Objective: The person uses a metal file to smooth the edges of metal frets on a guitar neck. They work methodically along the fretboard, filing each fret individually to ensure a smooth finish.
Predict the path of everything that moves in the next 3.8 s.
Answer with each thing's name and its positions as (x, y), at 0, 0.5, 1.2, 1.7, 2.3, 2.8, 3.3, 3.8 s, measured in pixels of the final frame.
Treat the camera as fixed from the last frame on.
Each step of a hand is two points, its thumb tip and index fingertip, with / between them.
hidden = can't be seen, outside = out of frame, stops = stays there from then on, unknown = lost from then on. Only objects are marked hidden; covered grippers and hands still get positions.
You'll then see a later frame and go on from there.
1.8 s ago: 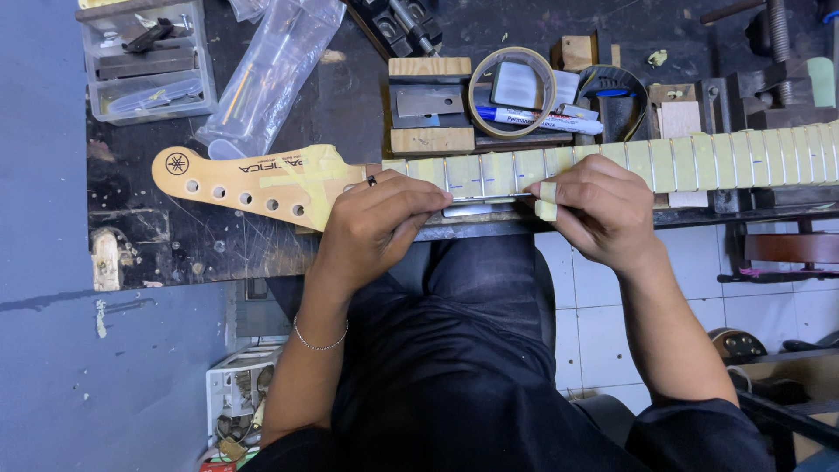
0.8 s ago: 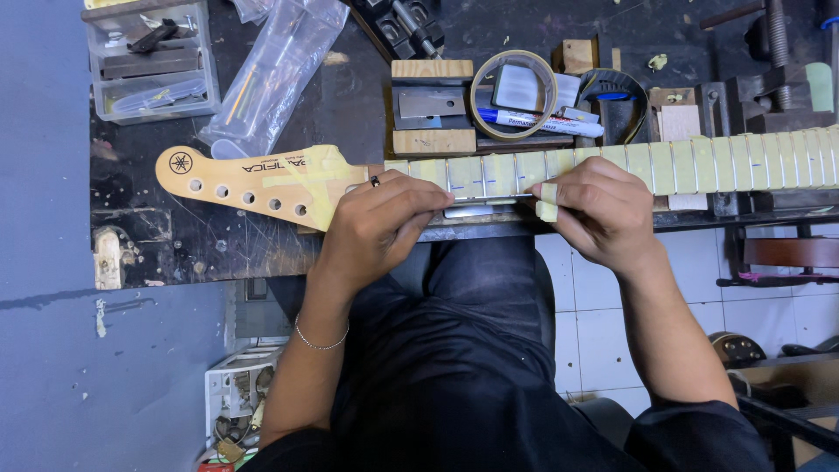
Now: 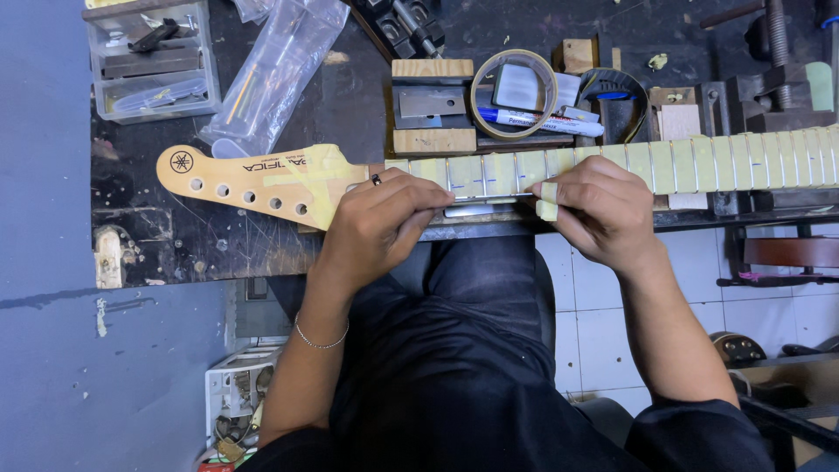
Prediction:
flat metal fret rocker: (493, 197) (493, 195) (494, 197) (492, 196) (494, 197) (487, 148) stops
left hand: (444, 202)/(451, 207) (443, 202)/(452, 207) (443, 201)/(450, 208) (443, 202)/(449, 208) (444, 201)/(449, 209) (433, 158)/(447, 163) stops
right hand: (528, 190)/(534, 192) (528, 189)/(532, 192) (528, 188)/(534, 192) (527, 191)/(533, 194) (527, 190)/(533, 193) (537, 156)/(542, 154) stops

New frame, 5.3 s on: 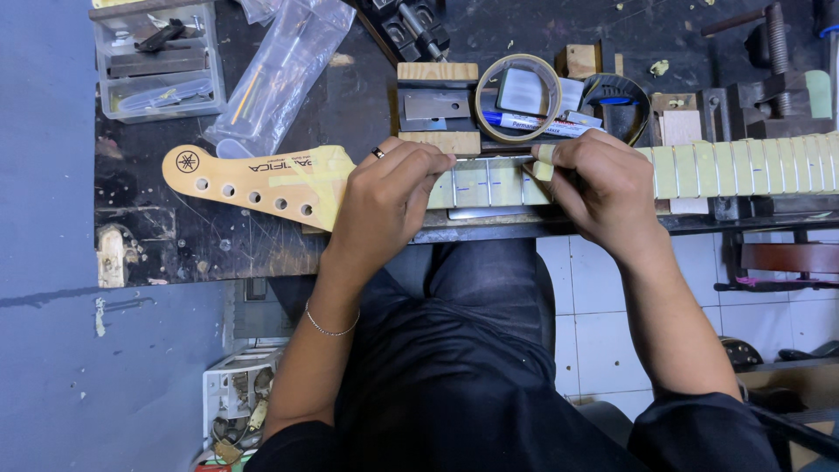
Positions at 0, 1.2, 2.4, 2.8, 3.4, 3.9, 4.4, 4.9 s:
flat metal fret rocker: (493, 157) (494, 156) (494, 175) (494, 177) (368, 159) hidden hidden hidden
narrow metal fret file: (494, 211) (494, 211) (494, 211) (494, 211) (494, 211) (493, 243) (506, 262) (492, 234)
left hand: (441, 171)/(451, 178) (437, 171)/(450, 179) (441, 176)/(451, 186) (439, 179)/(449, 190) (398, 71)/(411, 78) (447, 217)/(475, 163) (444, 220)/(478, 185) (442, 214)/(476, 205)
right hand: (534, 161)/(547, 163) (533, 161)/(547, 163) (531, 173)/(551, 174) (528, 176)/(546, 181) (540, 229)/(548, 211) (562, 275)/(540, 250) (494, 338)/(518, 283) (480, 325)/(501, 267)

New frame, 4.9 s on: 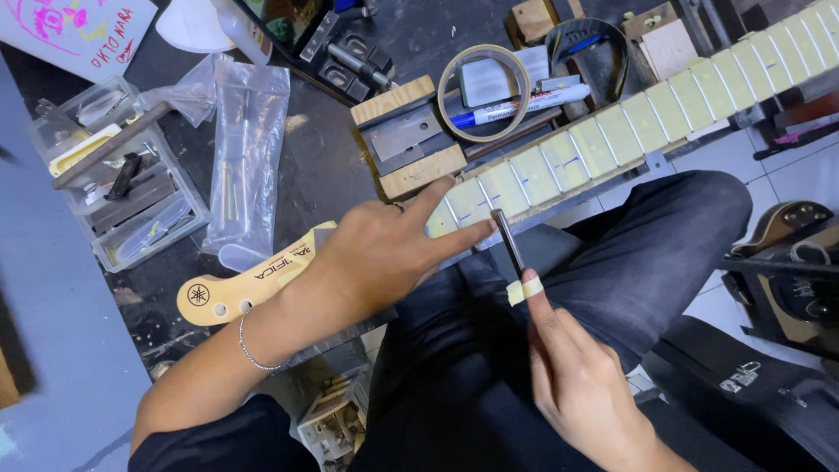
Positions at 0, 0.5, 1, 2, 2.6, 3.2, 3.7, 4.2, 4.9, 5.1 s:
narrow metal fret file: (513, 250) (496, 211) (528, 184) (505, 226) (500, 210) (505, 218) (500, 196) (502, 209) (493, 194) (506, 228)
left hand: (454, 245)/(485, 227) (439, 229)/(486, 223) (427, 221)/(492, 216) (443, 240)/(481, 199) (446, 240)/(480, 194) (450, 233)/(482, 197) (448, 235)/(480, 195) (444, 235)/(478, 199) stops
right hand: (534, 336)/(534, 274) (522, 310)/(520, 238) (537, 277)/(539, 211) (530, 323)/(524, 250) (527, 308)/(520, 224) (538, 318)/(527, 237) (536, 308)/(525, 224) (541, 334)/(528, 243) (534, 309)/(518, 221) (541, 329)/(530, 243)

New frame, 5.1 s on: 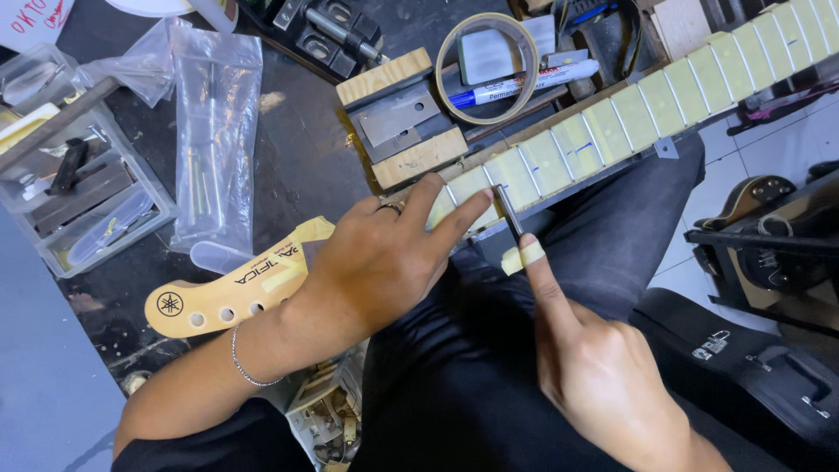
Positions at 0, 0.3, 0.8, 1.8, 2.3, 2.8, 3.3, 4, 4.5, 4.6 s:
narrow metal fret file: (514, 226) (505, 213) (507, 212) (511, 222) (509, 215) (499, 193) (504, 214) (538, 244) (501, 206) (507, 218)
right hand: (546, 328)/(536, 239) (542, 321)/(527, 230) (547, 326)/(526, 235) (547, 326)/(529, 240) (547, 327)/(529, 235) (536, 307)/(520, 216) (545, 326)/(527, 235) (576, 362)/(561, 275) (540, 320)/(526, 230) (543, 324)/(527, 236)

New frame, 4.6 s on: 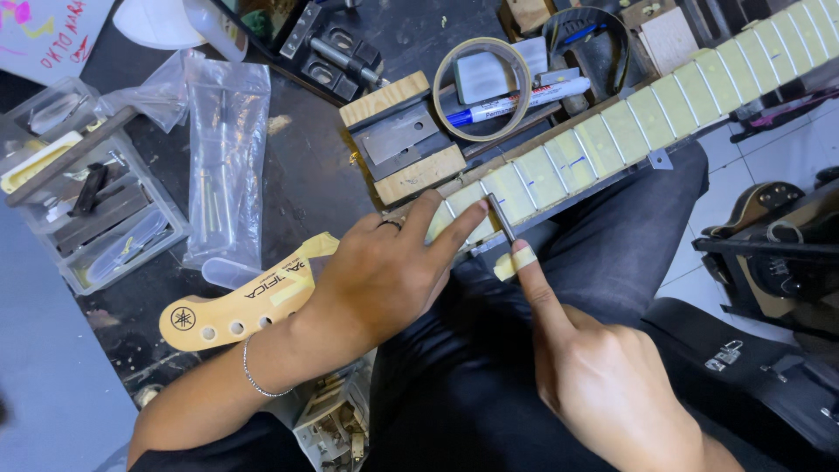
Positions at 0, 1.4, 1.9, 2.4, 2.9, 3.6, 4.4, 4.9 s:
narrow metal fret file: (507, 229) (499, 203) (506, 225) (509, 230) (497, 203) (508, 222) (504, 222) (488, 187)
right hand: (546, 333)/(527, 246) (544, 327)/(519, 231) (552, 335)/(522, 238) (549, 344)/(525, 247) (539, 323)/(518, 230) (546, 344)/(528, 244) (542, 333)/(521, 242) (529, 306)/(506, 215)

